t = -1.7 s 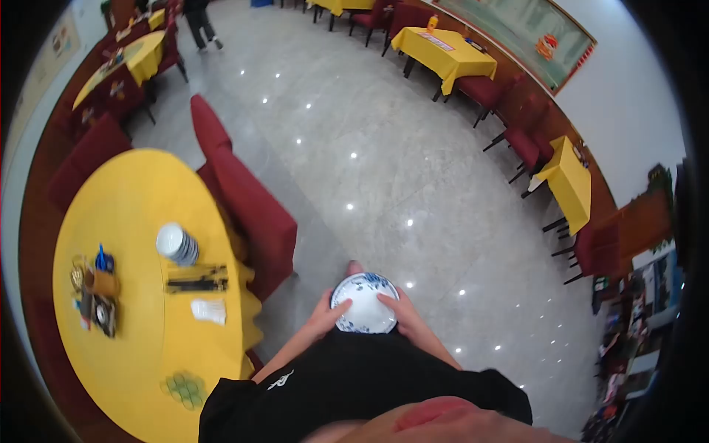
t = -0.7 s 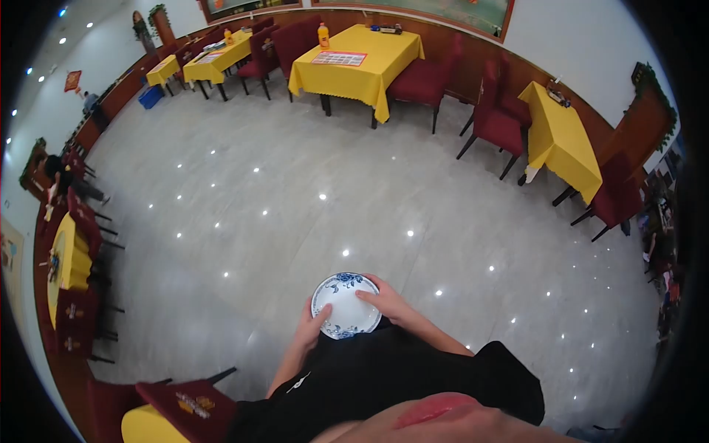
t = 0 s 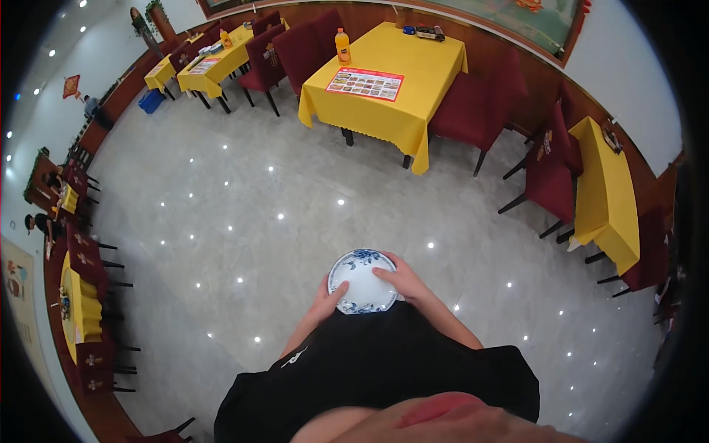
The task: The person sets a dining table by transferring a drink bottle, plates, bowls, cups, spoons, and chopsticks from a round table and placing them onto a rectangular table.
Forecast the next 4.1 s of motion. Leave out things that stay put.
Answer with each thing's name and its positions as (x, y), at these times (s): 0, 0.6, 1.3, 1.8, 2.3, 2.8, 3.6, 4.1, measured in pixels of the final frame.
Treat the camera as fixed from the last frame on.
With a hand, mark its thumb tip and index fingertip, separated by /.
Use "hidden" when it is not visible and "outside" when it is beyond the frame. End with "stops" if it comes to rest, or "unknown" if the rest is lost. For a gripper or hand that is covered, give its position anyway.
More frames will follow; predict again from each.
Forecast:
stack of blue-and-white floral plates: (363, 281) (355, 119) (383, 58) (389, 61) (380, 55) stops
left hand: (347, 282)/(340, 272) (344, 108)/(341, 112) (379, 49)/(376, 55) (383, 55)/(379, 60) (319, 96)/(316, 103) (312, 272)/(315, 276) (386, 300)/(387, 295) (403, 428)/(403, 424)
right hand: (374, 269)/(375, 255) (363, 103)/(368, 106) (389, 52)/(393, 55) (393, 54)/(396, 57) (333, 71)/(334, 71) (304, 155)/(308, 153) (239, 388)/(242, 386) (280, 421)/(279, 416)

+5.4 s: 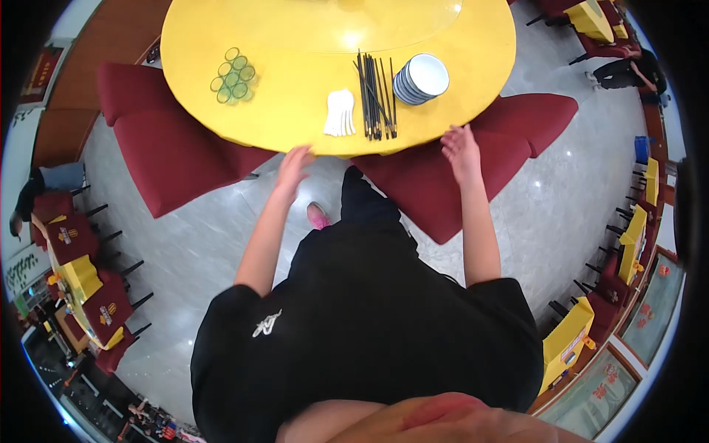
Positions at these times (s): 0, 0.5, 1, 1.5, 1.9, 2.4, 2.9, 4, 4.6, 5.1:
stack of blue-and-white bowls: (422, 79) (420, 90) (419, 90) (403, 197) (424, 326) (490, 374) (547, 360) (570, 365) (557, 371) (557, 371)
left hand: (305, 150)/(309, 149) (398, 56)/(400, 71) (407, 59)/(413, 71) (397, 156)/(406, 161) (444, 292)/(440, 290) (511, 368)/(502, 371) (559, 354)/(552, 357) (576, 364)/(572, 365) (562, 370)/(558, 371) (562, 369)/(559, 371)
right hand: (466, 127)/(449, 127) (443, 72)/(422, 74) (440, 78)/(424, 75) (439, 182)/(422, 170) (453, 333)/(454, 316) (490, 381)/(497, 372) (546, 368)/(550, 362) (567, 370)/(569, 367) (554, 376)/(556, 373) (555, 375)/(556, 373)

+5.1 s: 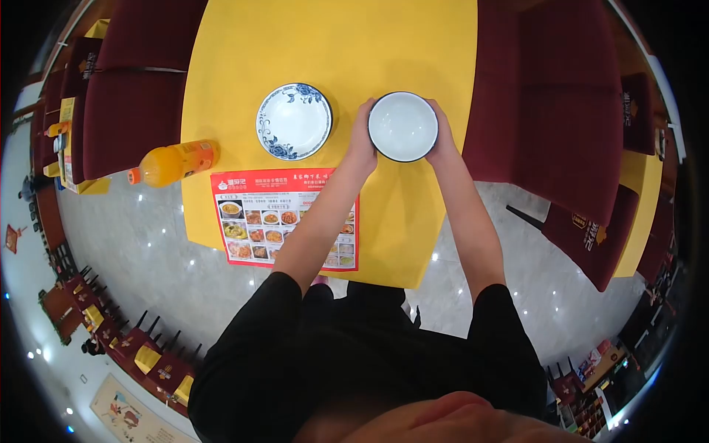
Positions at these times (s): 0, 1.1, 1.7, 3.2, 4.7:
left hand: (369, 101)/(389, 102) (367, 91)/(381, 83) (384, 99)/(387, 86) (376, 93)/(381, 86) (340, 393)/(341, 387)
right hand: (426, 101)/(409, 100) (440, 87)/(413, 81) (426, 105)/(411, 86) (449, 101)/(421, 90) (317, 309)/(320, 304)

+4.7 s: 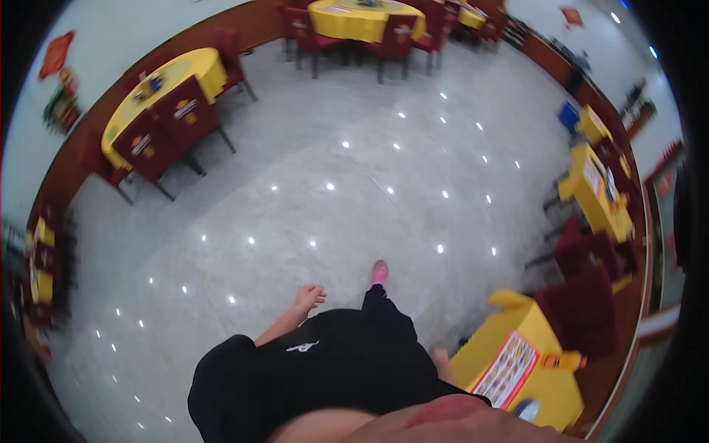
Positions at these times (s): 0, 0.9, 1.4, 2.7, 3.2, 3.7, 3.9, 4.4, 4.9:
left hand: (322, 286)/(323, 288) (242, 323)/(241, 325) (203, 295)/(205, 299) (43, 145)/(45, 140) (48, 138)/(50, 132) (56, 120)/(58, 114) (66, 115)/(68, 111) (104, 142)/(106, 138) (105, 142)/(107, 137)
right hand: (428, 346)/(426, 348) (265, 201)/(267, 206) (227, 180)/(232, 181) (63, 106)/(64, 103) (59, 114)/(60, 111) (70, 98)/(71, 97) (85, 98)/(86, 98) (108, 138)/(112, 134) (107, 139)/(110, 134)

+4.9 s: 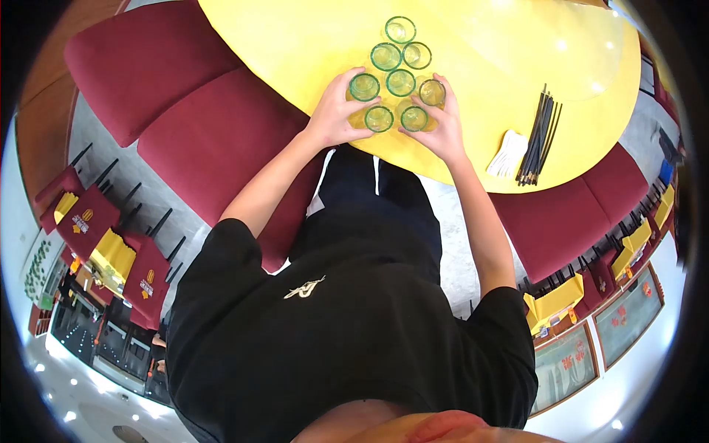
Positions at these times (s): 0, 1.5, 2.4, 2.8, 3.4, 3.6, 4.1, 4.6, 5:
pair of small green glasses: (371, 103) (563, 346) (564, 334) (567, 333) (565, 326) (568, 322) (565, 317) stops
small clear drinking glass: (432, 93) (543, 371) (549, 361) (552, 351) (552, 343) (555, 341) (558, 333) stops
small green drinking glass: (413, 119) (536, 373) (546, 362) (551, 350) (552, 342) (554, 341) (560, 332) stops
left hand: (376, 129)/(382, 99) (548, 351)/(558, 350) (556, 336)/(560, 336) (562, 335)/(565, 334) (562, 328)/(564, 327) (565, 324)/(566, 322) (561, 320)/(563, 317) stops
right hand: (405, 126)/(415, 98) (533, 369)/(539, 364) (544, 362)/(546, 356) (550, 348)/(550, 346) (552, 341)/(551, 340) (554, 339)/(553, 338) (560, 331)/(558, 330) (565, 329)/(562, 327) (563, 328)/(561, 326)

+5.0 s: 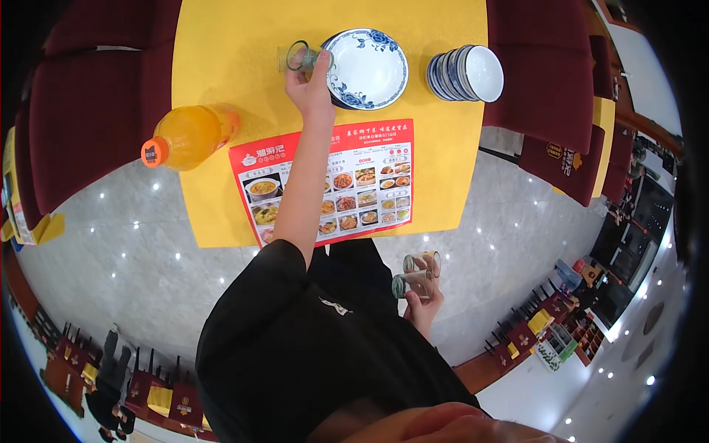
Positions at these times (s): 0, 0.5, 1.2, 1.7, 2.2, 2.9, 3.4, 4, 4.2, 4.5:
stack of blue-and-white floral plates: (366, 69) (370, 65) (380, 62) stops
pair of small green glasses: (299, 59) (304, 47) (304, 37) (300, 40) (297, 39) (320, 45) stops
small clear drinking glass: (422, 264) (413, 259) (412, 266) (400, 256) (397, 256) (327, 211) (248, 124) (256, 54) (259, 55) (263, 55)
small green drinking glass: (411, 286) (404, 281) (402, 285) (394, 275) (390, 275) (338, 243) (295, 163) (279, 16) (282, 18) (297, 23)
left hand: (323, 55)/(308, 51) (335, 47)/(316, 40) (335, 43)/(317, 33) (315, 63)/(306, 37) (293, 35)/(282, 17) (325, 156)/(328, 129) (286, 126)/(274, 102) (289, 56)/(263, 43) (293, 58)/(268, 44) (295, 59)/(272, 44)
right hand: (406, 292)/(407, 278) (401, 288)/(403, 270) (397, 290)/(404, 268) (391, 282)/(407, 253) (390, 281)/(393, 265) (339, 249)/(341, 221) (298, 181)/(299, 149) (282, 29)/(283, 4) (286, 31)/(282, 7) (302, 36)/(292, 13)

